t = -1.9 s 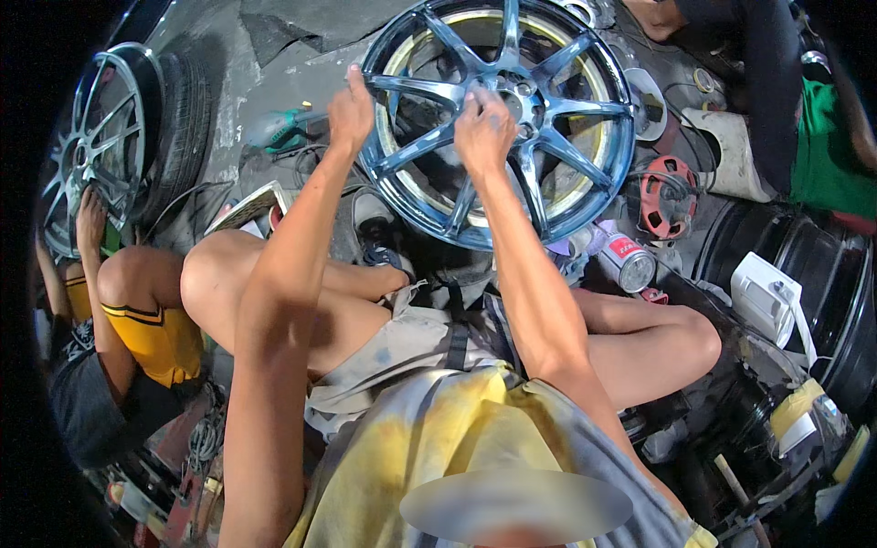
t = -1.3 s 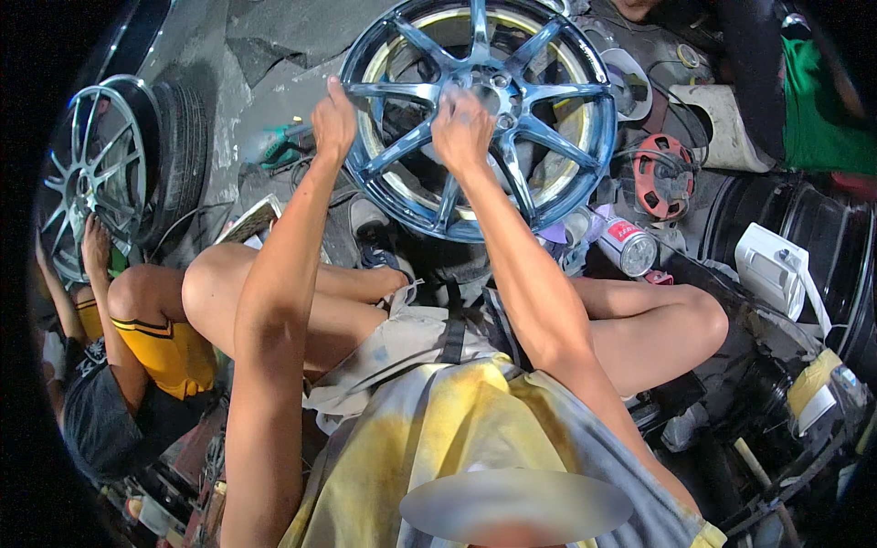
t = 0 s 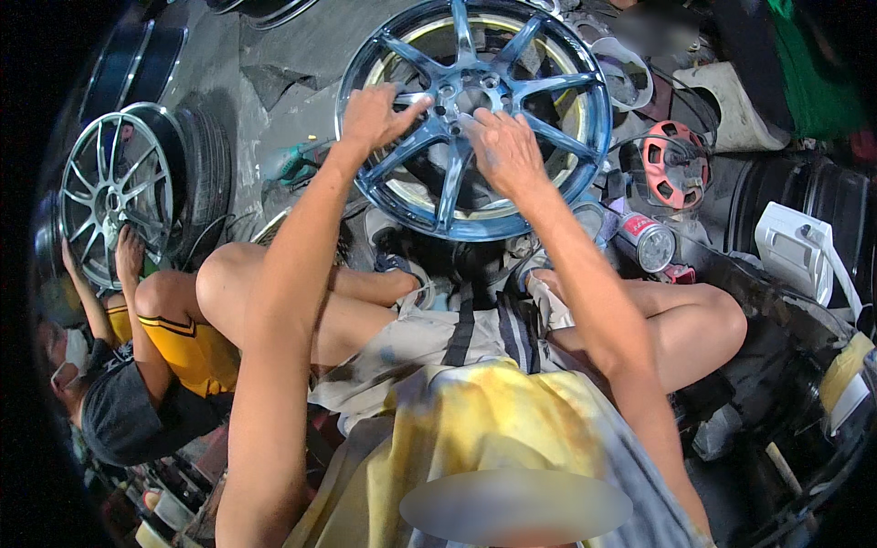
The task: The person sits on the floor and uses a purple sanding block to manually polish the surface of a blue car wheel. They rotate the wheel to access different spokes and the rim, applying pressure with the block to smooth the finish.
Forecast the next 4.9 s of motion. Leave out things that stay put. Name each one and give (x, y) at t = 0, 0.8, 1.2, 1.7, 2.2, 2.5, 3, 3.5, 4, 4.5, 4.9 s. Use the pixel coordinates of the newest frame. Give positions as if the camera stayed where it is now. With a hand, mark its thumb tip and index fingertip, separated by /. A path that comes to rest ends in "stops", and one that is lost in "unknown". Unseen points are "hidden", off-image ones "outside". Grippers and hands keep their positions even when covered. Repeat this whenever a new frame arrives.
purple sanding pad: (465, 123) (468, 120) (463, 124) (455, 109) (475, 87) (468, 90) (472, 88) (495, 95) (505, 141) (603, 176) (542, 211)
left hand: (428, 104)/(397, 97) (429, 101)/(390, 103) (429, 103)/(391, 103) (429, 98)/(391, 104) (432, 98)/(393, 104) (431, 99)/(391, 106) (432, 98)/(393, 106) (432, 99)/(393, 108) (440, 93)/(420, 71) (508, 122)/(494, 93) (410, 96)/(386, 103)
right hand: (478, 139)/(471, 129) (499, 140)/(470, 119) (495, 142)/(473, 129) (482, 119)/(459, 101) (489, 107)/(477, 84) (486, 116)/(477, 92) (481, 111)/(474, 98) (509, 119)/(497, 95) (503, 148)/(510, 148) (598, 186)/(603, 185) (549, 195)/(537, 205)

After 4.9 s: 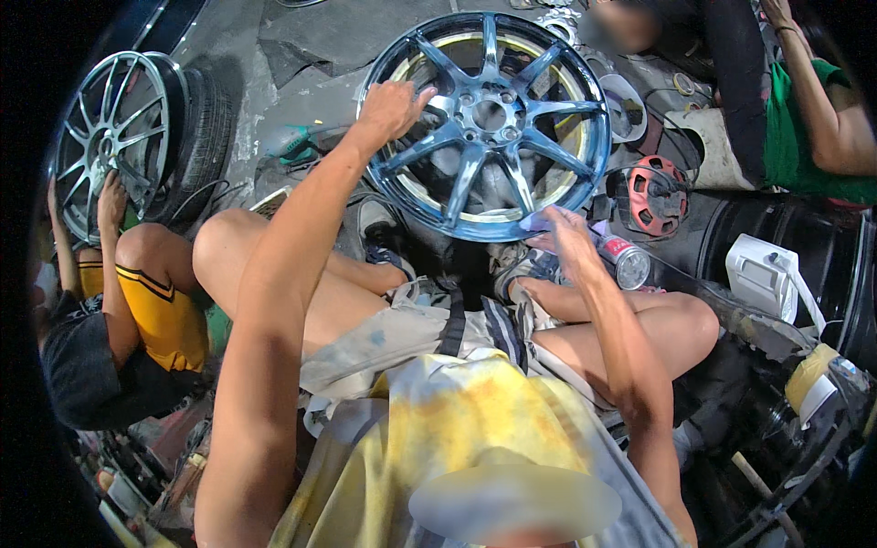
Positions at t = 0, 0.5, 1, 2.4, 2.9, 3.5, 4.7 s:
purple sanding pad: (537, 222) (543, 131) (488, 125) (469, 112) (469, 114) (469, 113) (492, 117)
left hand: (431, 96)/(405, 99) (491, 170)/(478, 179) (378, 76)/(376, 100) stops
right hand: (545, 208)/(532, 216) (537, 129)/(545, 119) (484, 128)/(491, 119) (465, 118)/(469, 118) (465, 117)/(469, 117) (468, 114)/(472, 114) (485, 125)/(495, 120)

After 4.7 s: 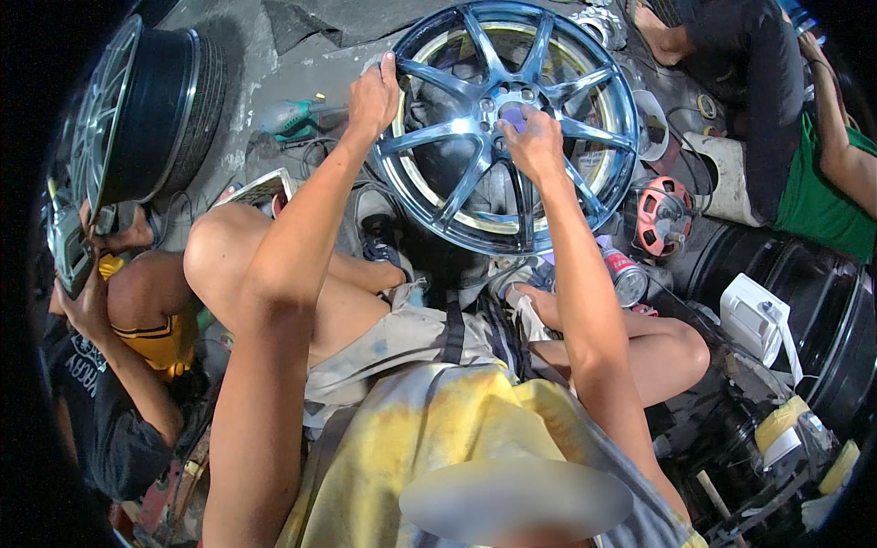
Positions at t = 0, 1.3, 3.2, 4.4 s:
purple sanding pad: (513, 116) (510, 112) hidden (638, 177)
left hand: (390, 55)/(383, 76) (394, 53)/(386, 77) (465, 233)/(469, 224) (509, 95)/(492, 95)
right hand: (504, 125)/(515, 119) (500, 113)/(513, 119) (531, 232)/(541, 215) (619, 172)/(634, 178)

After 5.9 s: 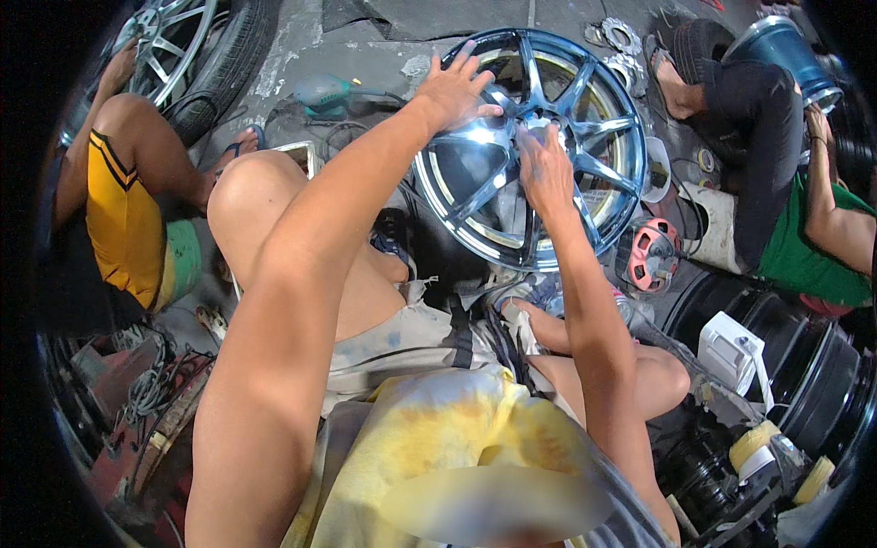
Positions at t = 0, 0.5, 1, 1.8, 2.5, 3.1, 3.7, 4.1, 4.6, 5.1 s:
purple sanding pad: (534, 136) (530, 143) (530, 132) (529, 124) (522, 162) (505, 128) (512, 124) (577, 188) (567, 188) (581, 140)
left hand: (499, 111)/(488, 73) (498, 115)/(485, 76) (500, 115)/(486, 76) (498, 111)/(485, 73) (492, 112)/(477, 74) (473, 109)/(477, 76) (476, 106)/(482, 73) stops
right hand: (527, 145)/(525, 134) (521, 146)/(519, 137) (526, 147)/(525, 134) (536, 144)/(528, 123) (509, 168)/(509, 160) (503, 131)/(504, 134) (509, 130)/(510, 128) (576, 201)/(576, 187) (563, 191)/(563, 179) (581, 160)/(582, 148)

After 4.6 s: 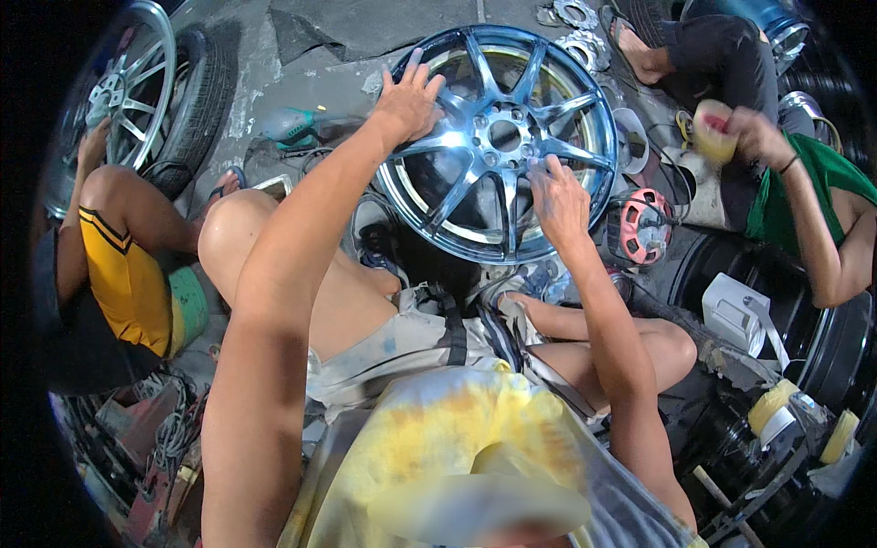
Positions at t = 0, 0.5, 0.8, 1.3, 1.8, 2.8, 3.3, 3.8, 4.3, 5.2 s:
purple sanding pad: (540, 171) (546, 121) (534, 115) (588, 210) (539, 250) (774, 306) (751, 306) (720, 305) (704, 67) (360, 349)
beige rag: hidden hidden hidden hidden hidden hidden (633, 434) (633, 434) (577, 338) (602, 335)
left hand: (439, 114)/(435, 78) (441, 110)/(439, 77) (438, 110)/(435, 76) (437, 106)/(437, 77) (443, 110)/(439, 85) (463, 214)/(436, 195) (463, 356)/(439, 320) (681, 281)/(690, 200) (678, 88)/(625, 18) (346, 383)/(338, 360)
right hand: (537, 176)/(535, 163) (550, 141)/(549, 129) (539, 131)/(534, 115) (576, 210)/(576, 198) (542, 244)/(535, 241) (790, 268)/(796, 228) (797, 354)/(811, 305) (708, 364)/(719, 314) (551, 347)/(556, 335) (520, 342)/(522, 342)

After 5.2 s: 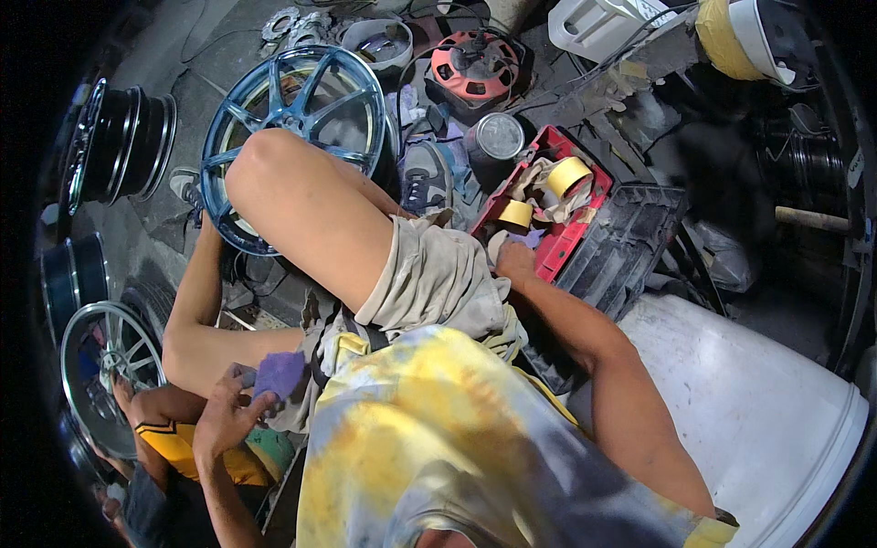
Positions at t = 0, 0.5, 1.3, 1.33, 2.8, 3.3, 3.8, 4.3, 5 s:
purple sanding pad: (279, 374) (277, 366) (303, 376) (297, 373) (187, 213) (170, 212) (182, 209) (191, 206) (183, 228)
yellow masking tape roll: (515, 215) (515, 215) (515, 215) (515, 215) (515, 215) (515, 215) (515, 215) (521, 216) (496, 244)
beige rag: (551, 196) (551, 196) (551, 196) (551, 196) (551, 196) (546, 177) (509, 238) stops
gray sandpaper sheet: hidden hidden hidden hidden hidden (499, 272) (490, 266) (501, 269) (549, 216)
left hand: (279, 404)/(276, 392) (274, 394)/(271, 376) (300, 398)/(296, 389) (289, 395)/(287, 385) (179, 228)/(179, 244) (164, 230)/(165, 242) (177, 226)/(174, 243) (185, 221)/(180, 236) (173, 244)/(169, 256)
right hand: (498, 258)/(504, 257) (542, 236)/(558, 218) (460, 272)/(479, 253) (457, 266)/(475, 249) (552, 190)/(554, 165) (545, 222)/(546, 216) (503, 300)/(506, 296) (538, 250)/(530, 242) (560, 223)/(566, 223)

